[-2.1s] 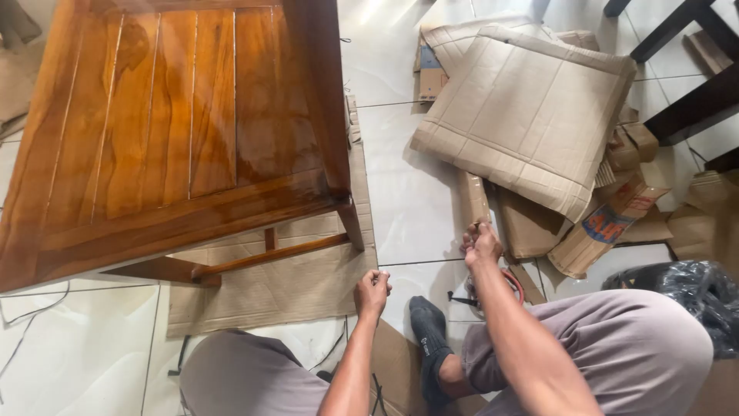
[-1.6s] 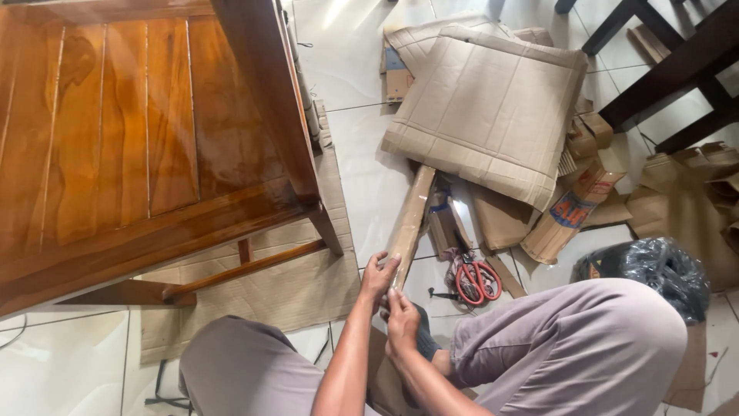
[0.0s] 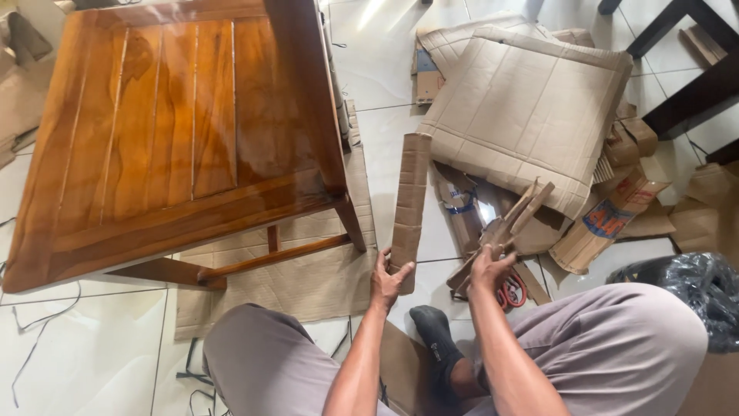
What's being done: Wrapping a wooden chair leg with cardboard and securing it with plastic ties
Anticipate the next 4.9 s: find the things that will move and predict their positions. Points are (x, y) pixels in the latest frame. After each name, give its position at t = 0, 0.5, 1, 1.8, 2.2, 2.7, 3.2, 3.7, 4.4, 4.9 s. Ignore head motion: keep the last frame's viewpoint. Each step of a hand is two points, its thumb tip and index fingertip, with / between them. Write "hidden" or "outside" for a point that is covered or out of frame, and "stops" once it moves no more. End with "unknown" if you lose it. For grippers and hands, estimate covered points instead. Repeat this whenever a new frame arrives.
folded cardboard sleeve: (409, 210) (422, 214) (404, 258) (365, 222) (354, 214) (357, 211) (358, 212) (354, 208) stops
left hand: (416, 264)/(396, 247) (423, 282)/(398, 256) (405, 264)/(383, 238) (378, 236)/(339, 217) (368, 218)/(333, 201) (376, 213)/(348, 192) (384, 209)/(354, 188) (385, 207)/(343, 186) (365, 199)/(365, 202) (368, 197)/(366, 202)
right hand: (484, 243)/(507, 248) (416, 240)/(427, 215) (420, 273)/(404, 243) (375, 221)/(371, 208) (367, 213)/(367, 195) (353, 233)/(351, 202) (363, 231)/(357, 210) (392, 237)/(389, 218) (415, 257)/(414, 241) (365, 230)/(368, 217)

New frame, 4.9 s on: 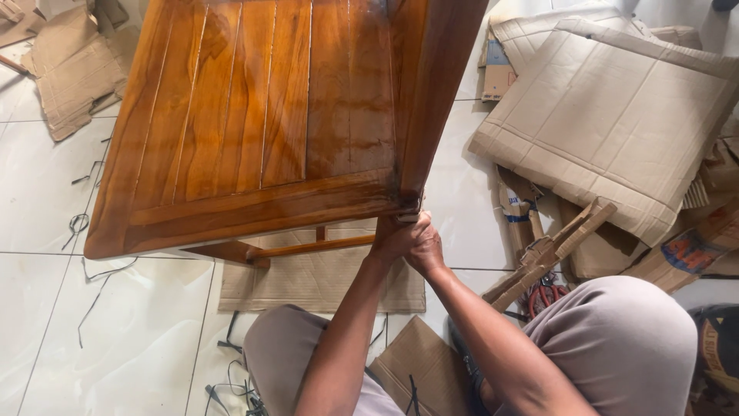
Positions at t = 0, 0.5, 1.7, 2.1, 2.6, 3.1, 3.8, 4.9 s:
folded cardboard sleeve: (408, 217) (408, 217) (408, 219) (407, 217) (403, 222) (386, 223) stops
thin black plastic tie: hidden hidden hidden hidden hidden hidden (341, 352) (265, 363)
left hand: (423, 216)/(421, 222) (447, 218)/(417, 191) (434, 213)/(408, 196) (440, 222)/(408, 196) (433, 235)/(391, 200) (390, 251)/(350, 221) (286, 320)/(285, 315) (287, 352)/(293, 348)
right hand: (410, 244)/(415, 229) (404, 243)/(410, 231) (404, 252)/(410, 235) (403, 259)/(413, 233) (404, 266)/(429, 234) (401, 293)/(406, 284) (364, 327)/(359, 322) (313, 364)/(316, 362)

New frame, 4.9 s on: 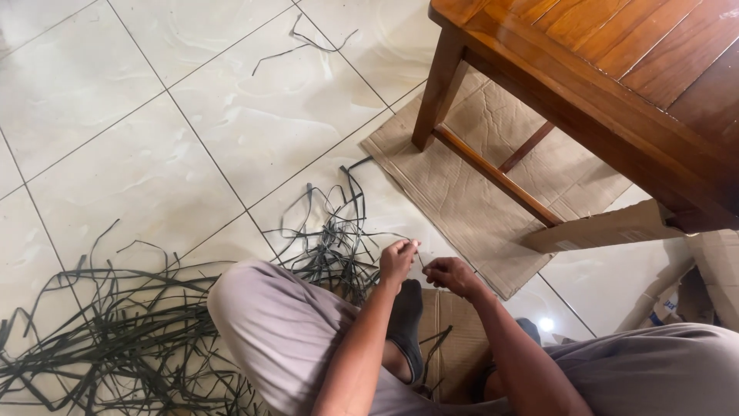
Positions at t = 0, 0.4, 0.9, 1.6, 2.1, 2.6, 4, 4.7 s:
folded cardboard sleeve: (600, 228) (600, 228) (600, 228) (600, 228) (600, 228) (600, 228) (653, 240) (644, 236)
black plastic tie: (351, 185) (351, 185) (351, 185) (348, 199) (454, 252) (485, 244) (643, 258) (629, 246)
thin black plastic tie: (398, 236) (403, 227) (403, 243) (405, 242) (489, 281) stops
left hand: (416, 244)/(418, 246) (395, 251)/(393, 250) (363, 257)/(361, 254) (353, 230)/(345, 227) (448, 282)/(450, 272) (462, 240)/(461, 238) (628, 245)/(665, 219) (638, 214)/(629, 222)
right hand: (427, 271)/(425, 272) (431, 268)/(433, 266) (442, 261)/(449, 256) (440, 266)/(442, 265) (458, 219)/(450, 217) (496, 224)/(492, 222) (660, 244)/(675, 228) (633, 245)/(659, 225)

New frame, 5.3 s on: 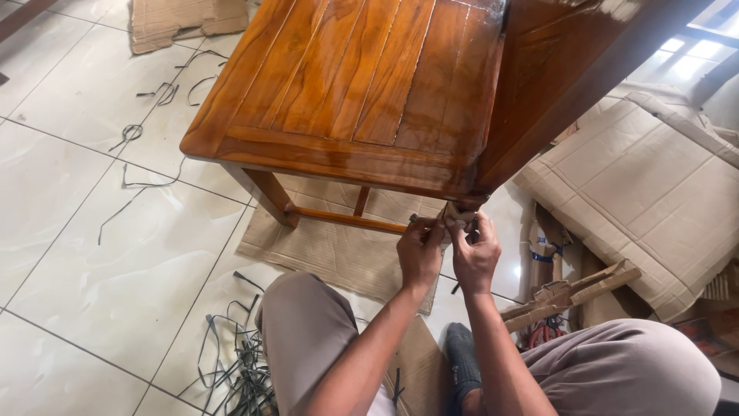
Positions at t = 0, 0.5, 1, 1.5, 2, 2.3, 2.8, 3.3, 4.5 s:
black plastic tie: (450, 229) (449, 231) (448, 240) (448, 232) (444, 234) (450, 239) (454, 245) (456, 243) (453, 227)
left hand: (441, 223)/(445, 227) (449, 235)/(450, 239) (450, 242)/(449, 245) (451, 252)/(445, 238) (443, 237)/(442, 236) (446, 236)/(448, 242) (453, 241)/(457, 245) (456, 232)/(454, 239) (453, 228)/(447, 235)
right hand: (447, 216)/(464, 209) (454, 249)/(453, 238) (458, 257)/(453, 254) (441, 230)/(443, 231) (446, 245)/(444, 250) (451, 252)/(453, 257) (457, 261)/(462, 267) (467, 240)/(467, 238) (457, 236)/(455, 233)

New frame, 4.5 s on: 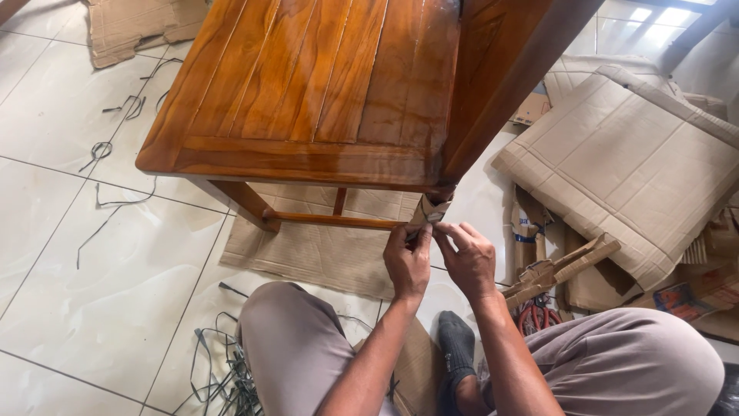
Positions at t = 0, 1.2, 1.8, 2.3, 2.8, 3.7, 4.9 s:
black plastic tie: (431, 223) (433, 222) (434, 220) (433, 208) (432, 208) (443, 199) (441, 208)
left hand: (432, 224)/(426, 231) (432, 232)/(439, 218) (422, 226)/(422, 231) (415, 227)/(417, 231) (425, 234)/(427, 239) (446, 208)/(449, 220) (447, 221)/(449, 231)
right hand: (435, 231)/(433, 228) (437, 226)/(436, 235) (446, 219)/(447, 219) (443, 175)/(444, 174) (433, 176)/(434, 177) (436, 180)/(434, 180) (448, 209)/(440, 206)

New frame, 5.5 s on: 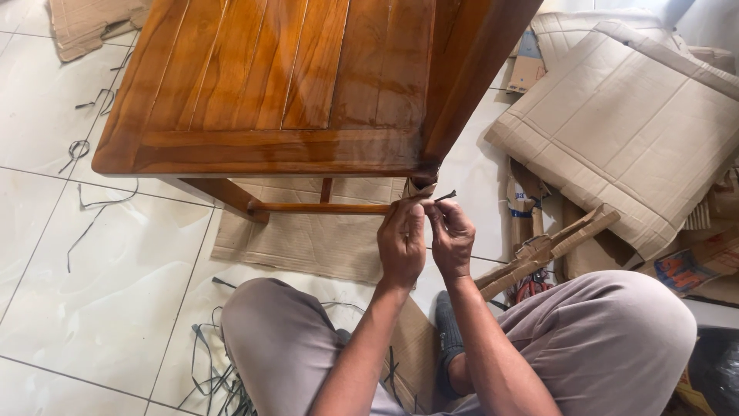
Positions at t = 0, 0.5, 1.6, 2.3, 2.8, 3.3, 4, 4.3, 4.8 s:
left hand: (419, 205)/(435, 206) (415, 197)/(431, 190) (419, 196)/(427, 190) (418, 198)/(419, 199) (421, 206)/(425, 198) (422, 205)/(426, 200) (414, 200)/(415, 202) stops
right hand: (426, 208)/(425, 205) (430, 206)/(426, 202) (424, 208)/(429, 199) (425, 207)/(426, 201) (428, 211)/(425, 204) (427, 210)/(425, 203) (438, 205)/(437, 207) (446, 197)/(444, 203) (454, 197)/(451, 196)

